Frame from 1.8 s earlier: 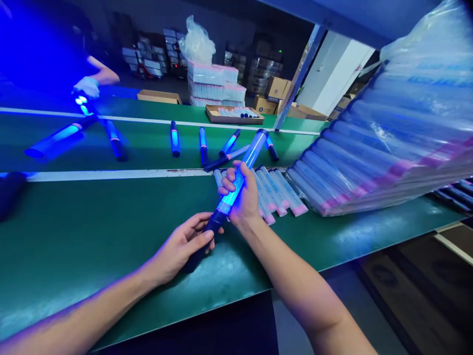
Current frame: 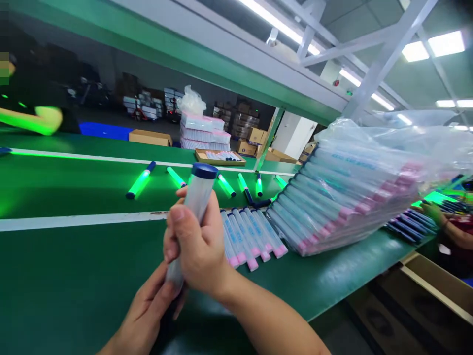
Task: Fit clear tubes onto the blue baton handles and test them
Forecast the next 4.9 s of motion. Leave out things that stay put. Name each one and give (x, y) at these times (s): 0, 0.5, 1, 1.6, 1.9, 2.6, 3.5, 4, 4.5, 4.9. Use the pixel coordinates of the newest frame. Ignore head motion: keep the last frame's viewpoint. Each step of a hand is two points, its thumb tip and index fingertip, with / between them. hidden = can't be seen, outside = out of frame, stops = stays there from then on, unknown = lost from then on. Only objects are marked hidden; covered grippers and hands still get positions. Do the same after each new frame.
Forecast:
clear tube with pink end: (191, 222) (163, 225) hidden hidden hidden hidden hidden hidden hidden hidden
dark blue baton handle: (169, 308) (151, 311) hidden hidden hidden hidden hidden hidden hidden hidden
clear tube with pink end: hidden hidden (217, 245) (214, 223) (226, 221) (231, 218) (207, 226) (167, 173) (148, 186) (148, 186)
dark blue baton handle: hidden hidden hidden (83, 243) (184, 292) (183, 300) (177, 309) (156, 222) (127, 206) (127, 206)
clear tube with pink end: hidden hidden hidden hidden hidden hidden hidden (225, 247) (214, 231) (239, 224)
dark blue baton handle: hidden hidden hidden hidden hidden hidden hidden hidden outside (169, 300)
left hand: (169, 280)/(183, 277) (167, 277)/(180, 282) (76, 209)/(69, 199) (86, 256)/(92, 245) (193, 290)/(202, 275) (196, 278)/(202, 284) (191, 291)/(197, 293) (160, 174)/(165, 181) outside (177, 274)/(181, 257)
right hand: (168, 212)/(174, 202) (164, 235)/(168, 213) (203, 245)/(208, 233) (212, 223)/(212, 217) (231, 206)/(226, 212) (229, 210)/(224, 216) (179, 233)/(187, 213) (216, 230)/(219, 221) (214, 232)/(215, 225) (241, 209)/(237, 208)

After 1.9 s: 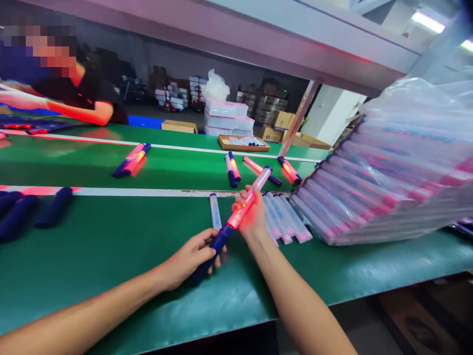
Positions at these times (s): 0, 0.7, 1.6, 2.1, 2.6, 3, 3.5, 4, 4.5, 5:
clear tube with pink end: (249, 198) (254, 194) (233, 185) (194, 151) (179, 163) (179, 163) (179, 163) (179, 163) hidden hidden
dark blue baton handle: (211, 253) (210, 259) (206, 263) (187, 195) (164, 179) (164, 179) (164, 179) (164, 179) hidden hidden
clear tube with pink end: hidden hidden hidden (247, 224) (237, 207) (262, 198) (266, 197) (266, 199) (277, 197) (226, 185)
dark blue baton handle: hidden hidden hidden hidden outside (201, 246) (241, 248) (241, 241) (238, 250) (190, 255)
left hand: (219, 252)/(226, 242) (221, 243)/(227, 249) (217, 248)/(223, 253) (189, 152)/(193, 160) (78, 202)/(68, 195) (205, 237)/(208, 226) (236, 246)/(237, 250) (234, 247)/(234, 229) (233, 253)/(234, 233) (212, 255)/(225, 245)
right hand: (254, 184)/(249, 190) (252, 185)/(247, 192) (210, 183)/(215, 172) (239, 207)/(242, 200) (236, 209)/(237, 203) (264, 186)/(260, 186) (264, 188)/(260, 184) (262, 189)/(260, 189) (280, 176)/(268, 170) (220, 186)/(219, 178)

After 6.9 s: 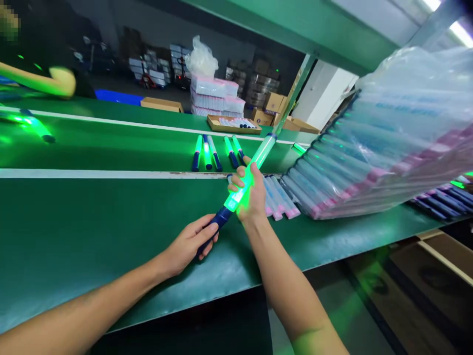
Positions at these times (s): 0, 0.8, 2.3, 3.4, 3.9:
clear tube with pink end: (251, 172) (268, 171) (255, 170) (228, 169) (184, 131)
dark blue baton handle: (212, 231) (215, 228) (213, 228) (192, 238) (184, 179)
left hand: (219, 223)/(219, 234) (221, 226)/(220, 237) (217, 230)/(218, 238) (214, 231)/(213, 231) (183, 146)/(182, 147)
right hand: (253, 162)/(247, 162) (264, 169)/(259, 167) (250, 168)/(246, 171) (211, 157)/(210, 153) (208, 189)/(213, 180)

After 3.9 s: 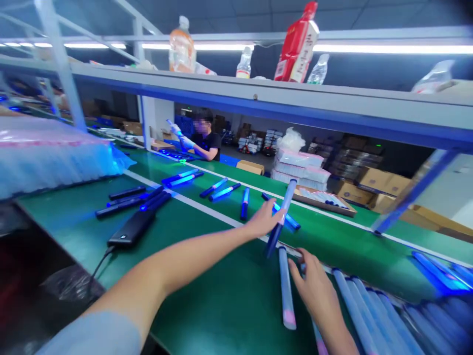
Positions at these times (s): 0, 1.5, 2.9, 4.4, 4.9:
clear tube with pink end: (286, 288) (357, 271) (354, 274) (250, 197) (250, 197)
dark blue baton handle: hidden (299, 305) (300, 325) (233, 203) (233, 203)
dark blue baton handle: hidden hidden hidden (192, 187) (203, 192)
left hand: (283, 212)/(279, 211) (302, 304)/(299, 315) (300, 305)/(312, 330) (212, 198)/(210, 194) (200, 202)/(198, 197)
right hand: (294, 261)/(299, 252) (358, 258)/(348, 256) (355, 256)/(342, 255) unknown

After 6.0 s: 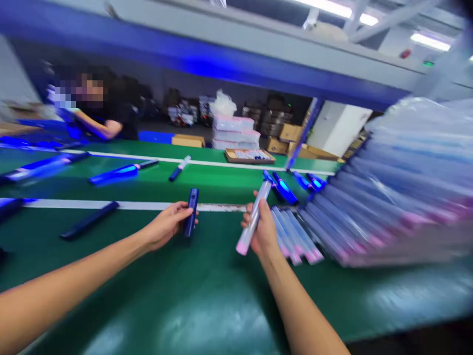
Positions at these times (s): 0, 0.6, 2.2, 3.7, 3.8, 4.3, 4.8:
clear tube with pink end: (254, 217) (267, 220) hidden (234, 203) stops
dark blue baton handle: (191, 212) (220, 282) (204, 272) (208, 209) stops
dark blue baton handle: hidden hidden hidden (219, 283) (220, 283) (217, 285) (186, 231)
left hand: (194, 210)/(196, 209) (231, 264)/(232, 280) (215, 241)/(223, 251) (230, 267)/(236, 262) (231, 268)/(236, 274) (230, 265)/(231, 280) (202, 236)/(190, 225)
right hand: (260, 201)/(255, 198) (281, 202)/(271, 198) unknown

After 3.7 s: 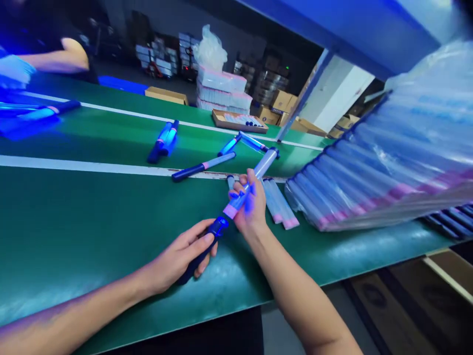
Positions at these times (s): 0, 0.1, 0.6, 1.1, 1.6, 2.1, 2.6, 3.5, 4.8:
clear tube with pink end: (251, 183) (250, 184) (255, 182) (255, 181) (258, 176) (253, 184) (258, 178) (258, 170) hidden
dark blue baton handle: (202, 249) (203, 250) (200, 252) (162, 197) (219, 199) (208, 240) (212, 237) (207, 247) hidden
left hand: (215, 234)/(221, 229) (217, 235)/(221, 240) (215, 232)/(216, 246) (182, 203)/(168, 191) (232, 206)/(224, 206) (221, 232)/(222, 230) (223, 235)/(224, 236) (207, 240)/(219, 248) outside
right hand: (250, 169)/(250, 176) (250, 171)/(249, 176) (248, 174)/(250, 176) (247, 173)/(251, 176) (245, 173)/(247, 170) (257, 170)/(252, 172) (253, 172)/(249, 176) (230, 174)/(229, 158) (240, 190)/(246, 184)

